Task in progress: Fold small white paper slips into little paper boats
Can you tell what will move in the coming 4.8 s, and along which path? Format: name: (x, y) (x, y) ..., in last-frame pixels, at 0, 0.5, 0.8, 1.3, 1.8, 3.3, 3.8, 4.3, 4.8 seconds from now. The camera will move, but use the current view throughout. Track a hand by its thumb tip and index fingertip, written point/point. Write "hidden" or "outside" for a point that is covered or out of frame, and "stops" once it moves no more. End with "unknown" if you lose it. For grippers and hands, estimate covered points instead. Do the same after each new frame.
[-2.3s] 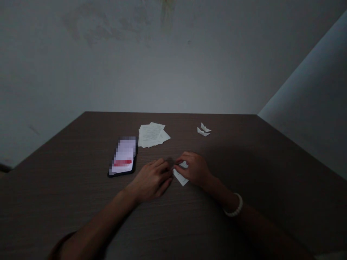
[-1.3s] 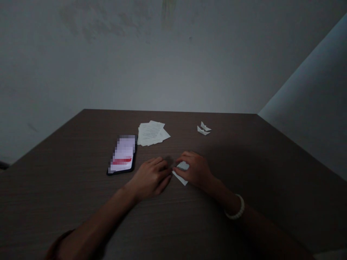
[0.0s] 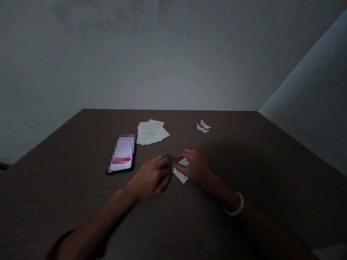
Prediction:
small folded white paper slip: (184, 170) (183, 170) (183, 171) (183, 171) (184, 170) (183, 170) (182, 173) (181, 179) (181, 179)
left hand: (170, 176)/(172, 175) (169, 177)/(172, 176) (169, 177)/(173, 176) (169, 178)/(172, 177) (167, 178)/(171, 177) (168, 178)/(172, 177) (169, 178)/(171, 178) (170, 180)/(177, 172) (172, 188)/(169, 194)
right hand: (175, 164)/(177, 160) (178, 161)/(180, 158) (181, 159)/(182, 156) (186, 156)/(186, 154) (189, 153)/(189, 153) (188, 154)/(187, 154) (181, 159)/(181, 159) (177, 164)/(176, 163) (177, 163)/(176, 162)

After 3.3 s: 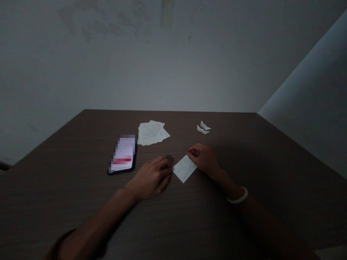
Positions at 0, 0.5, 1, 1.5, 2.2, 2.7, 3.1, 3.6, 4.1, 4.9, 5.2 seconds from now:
small folded white paper slip: (185, 168) (183, 172) (183, 177) (183, 177) (179, 173) (177, 173) (177, 172) (176, 171) (178, 174) (177, 170) (172, 165)
left hand: (170, 176)/(173, 175) (171, 176)/(173, 176) (172, 178)/(179, 170) (175, 186)/(171, 191) (170, 172)/(170, 170) (175, 179)/(168, 168) (172, 174)/(165, 167) (171, 174)/(165, 168) (172, 173)/(167, 167) (171, 164)/(171, 167) (166, 159)/(166, 163)
right hand: (189, 153)/(188, 153) (182, 158)/(182, 158) (178, 163)/(177, 162) (178, 162)/(178, 161) (180, 168)/(178, 158) (179, 172)/(181, 162) (179, 171)/(182, 163) (178, 170)/(179, 162) (178, 172)/(179, 165) (180, 163)/(179, 165) (185, 159)/(184, 159)

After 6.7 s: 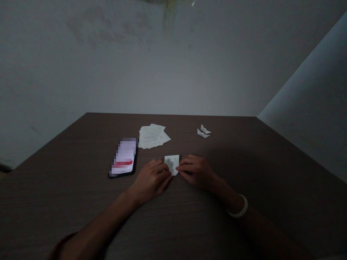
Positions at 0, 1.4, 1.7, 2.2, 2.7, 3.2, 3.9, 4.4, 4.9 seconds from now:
small folded white paper slip: (172, 165) (172, 164) (173, 163) (174, 162) (175, 161) (174, 168) (174, 173) stops
left hand: (172, 175)/(169, 179) (167, 173)/(169, 173) (167, 171)/(169, 173) (167, 171)/(169, 172) (169, 172)/(172, 172) (174, 179)/(175, 160) (174, 180)/(177, 166) (173, 180)/(176, 174) (174, 180)/(177, 174)
right hand: (180, 171)/(177, 172) (181, 169)/(181, 171) (184, 167)/(183, 170) (187, 159)/(186, 161) (181, 160)/(182, 162) (182, 163)/(182, 165) (181, 166)/(179, 166) (182, 168)/(178, 168) (179, 171)/(178, 169)

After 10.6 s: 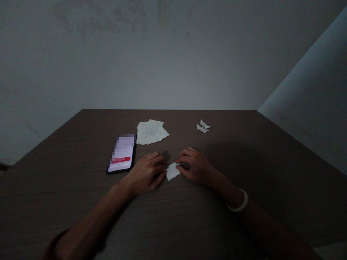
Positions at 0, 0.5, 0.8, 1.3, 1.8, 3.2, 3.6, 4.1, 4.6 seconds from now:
left hand: (166, 172)/(168, 172) (166, 176)/(171, 170) (165, 175)/(162, 176) (166, 174)/(161, 178) (172, 180)/(168, 173) (171, 176)/(166, 175) (171, 176)/(168, 175) (171, 177)/(172, 170) (170, 176)/(170, 173)
right hand: (177, 167)/(176, 164) (177, 167)/(176, 164) (178, 167)/(176, 164) (178, 167)/(176, 164) (177, 166)/(175, 163) (179, 160)/(181, 161) (180, 160)/(181, 160) (178, 161)/(178, 161) (178, 161)/(177, 161)

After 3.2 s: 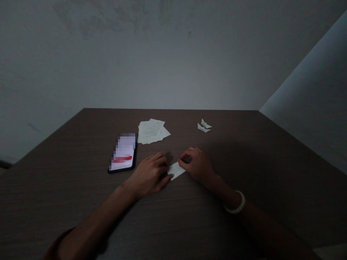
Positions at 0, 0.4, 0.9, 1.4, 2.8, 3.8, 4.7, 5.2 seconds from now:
small folded white paper slip: (176, 170) (176, 170) (175, 171) (175, 171) (174, 170) (172, 167) (172, 163) (172, 160)
left hand: (172, 176)/(167, 175) (172, 176)/(168, 174) (172, 177)/(173, 170) (171, 176)/(171, 173) (172, 181)/(165, 174) (170, 172)/(169, 158) (165, 174)/(167, 176) (161, 172)/(169, 169)
right hand: (180, 160)/(182, 161) (181, 160)/(182, 160) (179, 161)/(178, 161) (179, 161)/(178, 161) (181, 162)/(178, 160) (179, 165)/(180, 166) (180, 159)/(184, 163) (180, 160)/(181, 152)

